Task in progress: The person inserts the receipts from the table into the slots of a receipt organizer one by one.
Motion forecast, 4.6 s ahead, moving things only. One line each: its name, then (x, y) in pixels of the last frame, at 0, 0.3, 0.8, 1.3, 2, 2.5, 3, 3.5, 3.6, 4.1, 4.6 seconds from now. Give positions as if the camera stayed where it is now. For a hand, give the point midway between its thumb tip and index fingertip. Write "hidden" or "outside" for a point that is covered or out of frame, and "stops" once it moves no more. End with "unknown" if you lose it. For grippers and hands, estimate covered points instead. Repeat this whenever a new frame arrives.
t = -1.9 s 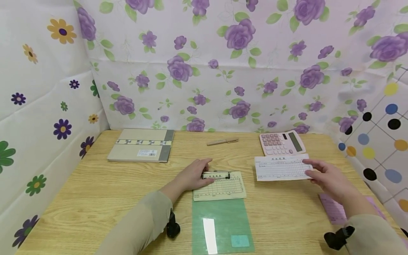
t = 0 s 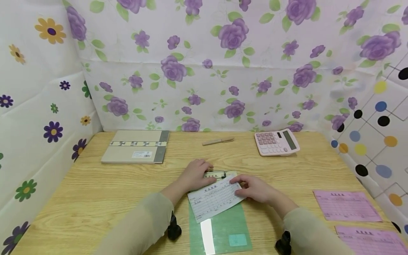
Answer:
white receipt: (217, 198) (216, 199) (217, 200) (216, 200) (215, 199) (215, 194) (215, 192) (214, 191) (214, 191) (215, 189) (218, 189)
green clipboard receipt organizer: (219, 213) (219, 213) (224, 213) (225, 212) (226, 211) stops
right hand: (229, 186) (228, 186) (228, 183) (227, 185) (225, 185) (226, 182) (224, 179) (221, 181) (222, 180) (223, 180) (237, 180)

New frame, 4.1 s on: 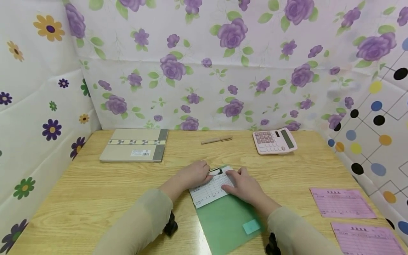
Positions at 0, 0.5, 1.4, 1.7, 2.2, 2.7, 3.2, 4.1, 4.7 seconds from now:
pink receipt: (342, 203) (342, 203) (342, 203) (342, 203) (330, 195) (326, 192) (325, 191) (323, 190) (321, 188)
right hand: (221, 178) (235, 178) (311, 176) (330, 185) (323, 189) (331, 189) (332, 190) (334, 187) (332, 181)

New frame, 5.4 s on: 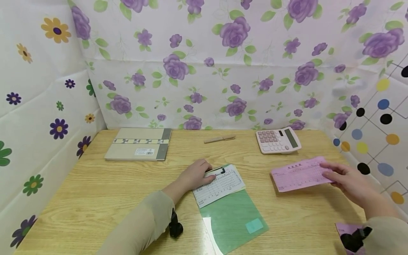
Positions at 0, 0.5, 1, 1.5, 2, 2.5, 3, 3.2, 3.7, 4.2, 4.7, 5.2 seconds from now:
pink receipt: (302, 174) (269, 177) (243, 188) (227, 196) (219, 197) (218, 195) (215, 192) (215, 190) (216, 186) stops
right hand: (315, 167) (281, 165) (253, 172) (237, 179) (230, 181) (228, 181) (226, 179) (226, 178) (225, 176) (227, 176) (245, 174) (274, 180)

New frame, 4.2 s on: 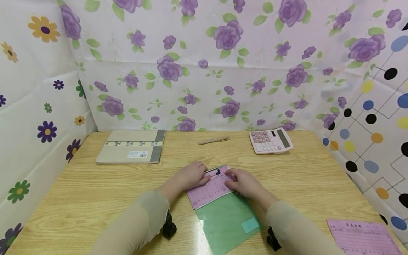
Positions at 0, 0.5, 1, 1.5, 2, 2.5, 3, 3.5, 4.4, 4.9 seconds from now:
pink receipt: (362, 238) (362, 238) (362, 238) (362, 238) (353, 233) (346, 229) (332, 217) (332, 216) (323, 209) (324, 211)
right hand: (222, 176) (240, 174) (267, 180) (298, 193) (325, 209) (316, 203) (307, 192) (338, 207) (331, 202) (330, 199)

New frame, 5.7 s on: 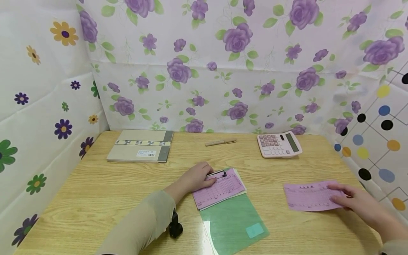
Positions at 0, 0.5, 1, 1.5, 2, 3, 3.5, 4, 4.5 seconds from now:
pink receipt: (314, 196) (297, 186) (275, 180) (249, 189) (225, 198) (220, 195) (217, 191) stops
right hand: (322, 189) (307, 178) (285, 170) (256, 175) (233, 183) (228, 183) (229, 179) stops

